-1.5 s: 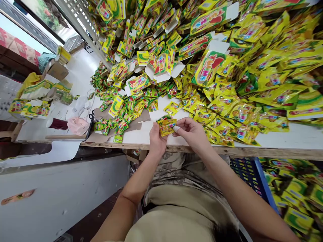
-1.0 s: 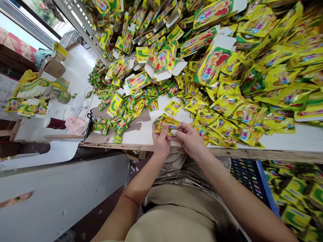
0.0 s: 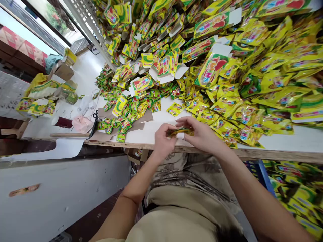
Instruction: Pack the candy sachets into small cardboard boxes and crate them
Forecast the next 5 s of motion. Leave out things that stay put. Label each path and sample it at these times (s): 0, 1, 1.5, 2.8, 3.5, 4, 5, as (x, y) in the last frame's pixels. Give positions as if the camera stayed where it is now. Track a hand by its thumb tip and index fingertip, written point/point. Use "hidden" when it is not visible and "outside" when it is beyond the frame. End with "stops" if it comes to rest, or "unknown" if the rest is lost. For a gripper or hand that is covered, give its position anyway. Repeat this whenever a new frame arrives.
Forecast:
yellow candy sachet: (178, 132) (182, 143) (197, 124) (194, 120) hidden hidden hidden
small yellow-green cardboard candy box: (142, 85) (146, 91) (177, 128) (191, 133) (191, 133) (189, 132) (184, 134)
left hand: (179, 135)/(176, 130) (142, 95)/(138, 96) (180, 134)/(185, 114) (197, 135)/(181, 109) (195, 136)/(185, 114) (195, 135)/(187, 115) (193, 138)/(186, 127)
right hand: (178, 134)/(176, 125) (191, 145)/(182, 143) (192, 127)/(195, 120) (202, 123)/(192, 120) (201, 124)/(192, 127) (199, 127)/(188, 125) (191, 126)/(192, 125)

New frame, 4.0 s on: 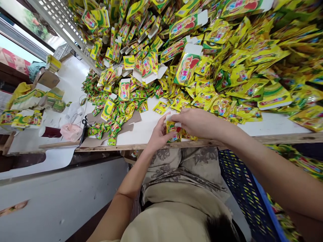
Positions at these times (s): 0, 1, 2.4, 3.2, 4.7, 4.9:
small yellow-green cardboard candy box: (174, 129) (169, 132) (171, 129) (172, 130) (169, 135) (169, 134)
left hand: (178, 132)/(171, 113) (178, 135)/(172, 125) (168, 124)/(165, 120) (166, 122)/(164, 122) (168, 131)/(167, 126) (168, 131)/(167, 130)
right hand: (182, 124)/(172, 123) (174, 124)/(176, 123) (174, 124)/(170, 122) (174, 123)/(171, 123) (173, 130)/(169, 126) (172, 130)/(170, 129)

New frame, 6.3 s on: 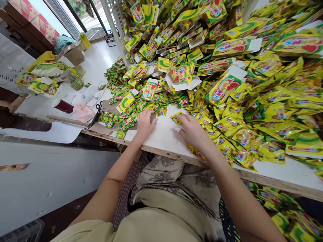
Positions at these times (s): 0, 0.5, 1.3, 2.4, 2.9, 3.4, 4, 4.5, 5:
yellow candy sachet: (177, 118) (177, 121) (184, 122) (183, 128) (183, 127) (184, 131) (189, 136) (191, 138) (202, 136)
small green candy sachet: hidden hidden (170, 122) (181, 132) (180, 132) (180, 132) (183, 136) (186, 139) (197, 138)
small yellow-green cardboard candy box: (126, 102) (126, 102) (126, 102) (126, 102) (126, 102) (126, 102) (126, 102) (129, 99) (171, 133)
left hand: (155, 119)/(154, 113) (156, 108)/(157, 109) (169, 123)/(167, 124) (183, 132)/(179, 125) (179, 130)/(174, 129) (179, 132)/(173, 131) (180, 136)/(175, 132) (128, 106)/(125, 94) (163, 133)/(175, 127)
right hand: (182, 129)/(175, 118) (183, 129)/(178, 123) (192, 127)/(193, 121) (182, 136)/(180, 134) (188, 134)/(189, 144) (184, 134)/(184, 132) (180, 138)/(187, 137) (183, 141)/(187, 139) (192, 136)/(198, 132)

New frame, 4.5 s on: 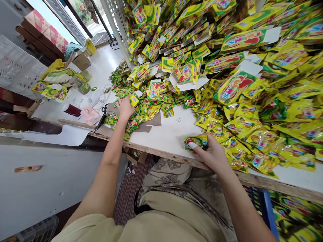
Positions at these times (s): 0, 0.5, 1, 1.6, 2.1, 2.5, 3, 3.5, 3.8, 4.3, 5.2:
yellow candy sachet: (199, 141) (211, 139) (226, 138) (204, 131) (198, 121) (190, 129) (193, 131) (191, 131) (190, 132) hidden hidden
small green candy sachet: (193, 142) (204, 140) (217, 138) (200, 134) (193, 128) (192, 134) (195, 136) (194, 137) (193, 137) hidden hidden
small yellow-green cardboard candy box: (132, 101) (176, 136) (184, 133) (187, 142) (187, 143) (188, 146) (190, 147) stops
left hand: (132, 108)/(128, 97) (168, 135)/(180, 129) (186, 140)/(180, 123) (189, 143)/(190, 139) (187, 139)/(190, 135) (192, 141)/(193, 136) (195, 142)/(194, 140) (196, 143)/(192, 141) (196, 144)/(193, 142) (195, 142)/(193, 140) (195, 145)/(194, 140)
right hand: (190, 143)/(194, 142) (199, 138)/(206, 135) (210, 138)/(218, 136) (200, 135)/(201, 132) (202, 130)/(198, 121) (200, 132)/(201, 133) (210, 130)/(201, 132) (200, 130)/(202, 134) (198, 131)/(197, 133) (202, 130)/(193, 133) (202, 134)/(191, 136)

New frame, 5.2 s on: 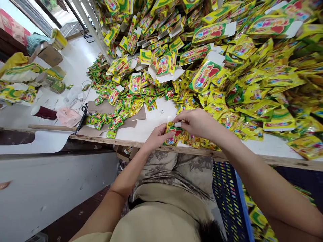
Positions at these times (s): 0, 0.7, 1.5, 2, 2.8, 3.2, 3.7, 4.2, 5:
left hand: (177, 133)/(176, 129) (177, 132)/(175, 129) (178, 138)/(175, 128) (179, 139)/(175, 128) (168, 128)/(166, 125) (170, 130)/(169, 126) (170, 124)/(169, 125) (168, 124)/(169, 124) (168, 130)/(168, 128)
right hand: (182, 123)/(173, 125) (176, 124)/(174, 129) (180, 122)/(181, 122) (173, 126)/(169, 123) (176, 128)/(168, 127) (173, 130)/(169, 127) (173, 125)/(172, 128) (173, 124)/(174, 128) (181, 132)/(172, 127)

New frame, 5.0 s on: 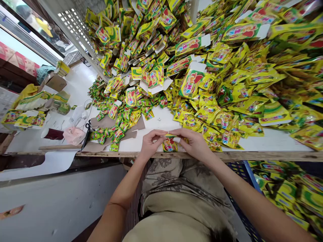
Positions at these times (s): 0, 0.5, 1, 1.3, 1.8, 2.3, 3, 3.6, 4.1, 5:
yellow candy sachet: hidden hidden hidden hidden (157, 118) (159, 124) (166, 132) (161, 134) (163, 131) (167, 135)
small green candy sachet: hidden hidden hidden hidden (121, 120) (151, 122) (153, 127) (163, 139) (159, 129) (173, 131)
left hand: (166, 138)/(166, 135) (170, 140)/(166, 133) (134, 123)/(130, 119) (131, 118)/(126, 113) (127, 120)/(125, 116) (152, 128)/(149, 123) (153, 132)/(150, 127) (166, 138)/(161, 131) (164, 133)/(159, 129) (141, 105)/(128, 100)
right hand: (179, 138)/(169, 134) (174, 136)/(170, 133) (221, 144)/(212, 140) (160, 128)/(150, 123) (160, 119)/(158, 117) (160, 124)/(165, 122) (168, 131)/(169, 130) (167, 132)/(165, 132) (167, 126)/(171, 130) (166, 135)/(169, 131)

